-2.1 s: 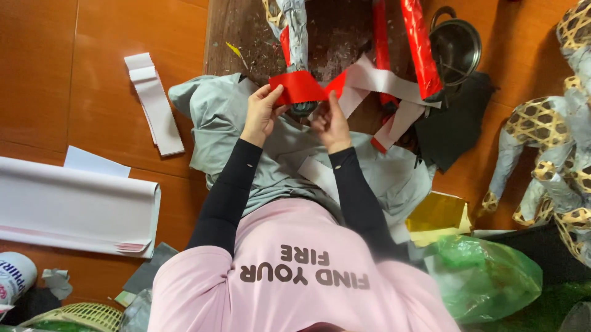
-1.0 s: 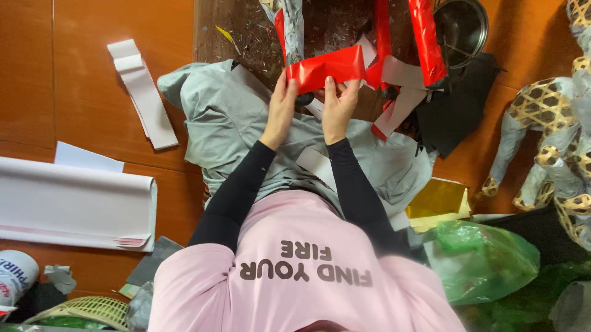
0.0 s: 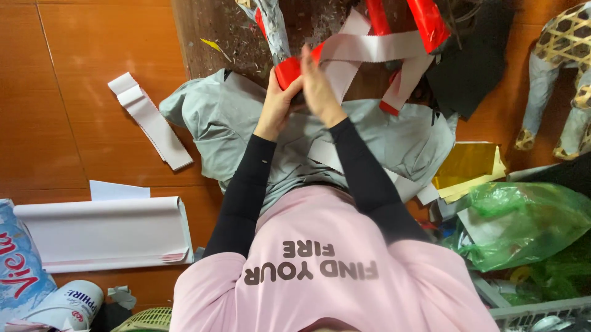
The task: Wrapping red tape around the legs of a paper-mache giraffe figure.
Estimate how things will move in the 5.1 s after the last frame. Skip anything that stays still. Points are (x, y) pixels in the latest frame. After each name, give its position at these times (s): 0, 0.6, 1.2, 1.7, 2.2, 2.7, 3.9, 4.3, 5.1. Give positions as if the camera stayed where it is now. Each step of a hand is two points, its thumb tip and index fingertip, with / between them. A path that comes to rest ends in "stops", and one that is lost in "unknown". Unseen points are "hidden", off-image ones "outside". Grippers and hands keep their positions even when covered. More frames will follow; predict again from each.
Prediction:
paper-mache giraffe figure with red legs: (271, 17) (278, 15) (282, 10) (280, 15) (279, 21) outside (265, 16) (271, 16) (253, 14)
long red tape strip with white back: (344, 48) (342, 49) (338, 43) (336, 46) (338, 51) (327, 49) (263, 75) (265, 77) (323, 1)
left hand: (300, 78)/(290, 63) (297, 75)/(287, 61) (296, 75)/(286, 60) (296, 78)/(286, 62) (299, 79)/(286, 63) (285, 71)/(294, 63) (269, 99)/(274, 94) (272, 91)/(293, 88) (318, 23)/outside
right hand: (309, 59)/(307, 45) (312, 92)/(307, 84) (320, 87)/(314, 72) (319, 75)/(304, 70) (320, 72)/(319, 81) (282, 85)/(306, 52) (289, 65)/(283, 61) (288, 66)/(282, 59) (289, 81)/(296, 58)

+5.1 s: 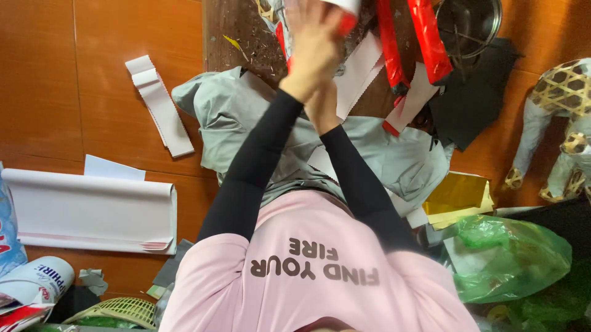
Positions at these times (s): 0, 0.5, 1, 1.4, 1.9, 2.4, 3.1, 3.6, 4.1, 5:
paper-mache giraffe figure with red legs: (279, 13) (285, 10) (287, 17) (281, 19) (282, 17) (279, 8) (284, 6) (281, 5) (275, 9) outside
long red tape strip with white back: (342, 14) (343, 53) (345, 53) (262, 82) (337, 16) (336, 55) (256, 55) (331, 31) (334, 43) outside
left hand: (334, 34)/(340, 9) (310, 79)/(303, 65) (311, 90)/(299, 70) (264, 83)/(223, 68) (348, 43)/(348, 4) (313, 78)/(296, 60) (256, 57)/(218, 36) (294, 54)/(271, 28) (307, 71)/(280, 47) outside
right hand: (297, 84)/(308, 64) (323, 69)/(320, 75) (287, 67)/(289, 60) (288, 66)/(277, 66) (304, 74)/(311, 64) (322, 70)/(322, 87) (288, 54)/(285, 55) (318, 44)/(310, 45) (371, 50)/(375, 42) (278, 53)/(301, 10)

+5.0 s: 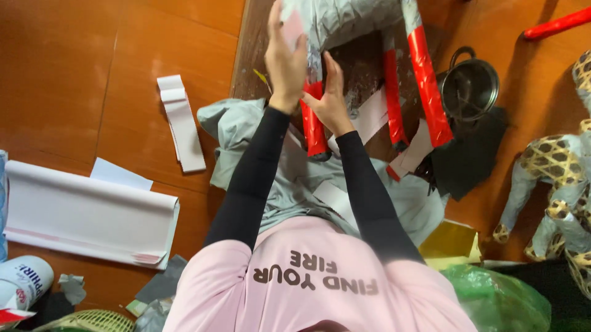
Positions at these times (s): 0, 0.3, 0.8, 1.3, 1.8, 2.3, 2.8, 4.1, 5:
paper-mache giraffe figure with red legs: (328, 18) (314, 31) (301, 43) (302, 43) (303, 40) (307, 42) (309, 43) (302, 39) (327, 19)
long red tape strip with white back: (295, 32) (333, 57) (314, 72) (310, 74) (322, 66) (307, 83) (312, 106) (303, 102) (333, 51)
left hand: (302, 33)/(275, 4) (317, 51)/(302, 26) (307, 73)/(315, 76) (322, 81)/(318, 77) (323, 77)/(321, 76) (324, 85)/(327, 91) (285, 66)/(294, 62) (279, 69)/(280, 64) (269, 80)/(243, 37)
right hand: (300, 86)/(324, 54) (324, 66)/(320, 78) (316, 119)/(329, 104) (319, 97)/(316, 94) (333, 70)/(330, 72) (301, 58)/(312, 73) (304, 61)/(300, 64) (295, 124)/(307, 95) (309, 91)/(331, 46)

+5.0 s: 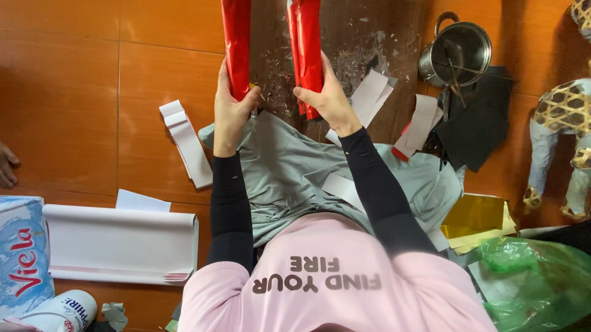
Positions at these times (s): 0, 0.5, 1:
paper-mache giraffe figure with red legs: (303, 23) (299, 32) (232, 54)
left hand: (258, 90)/(229, 56) (249, 78)/(216, 49) (257, 143)/(256, 147)
right hand: (294, 92)/(310, 47) (300, 83)/(312, 36) (336, 160)/(337, 162)

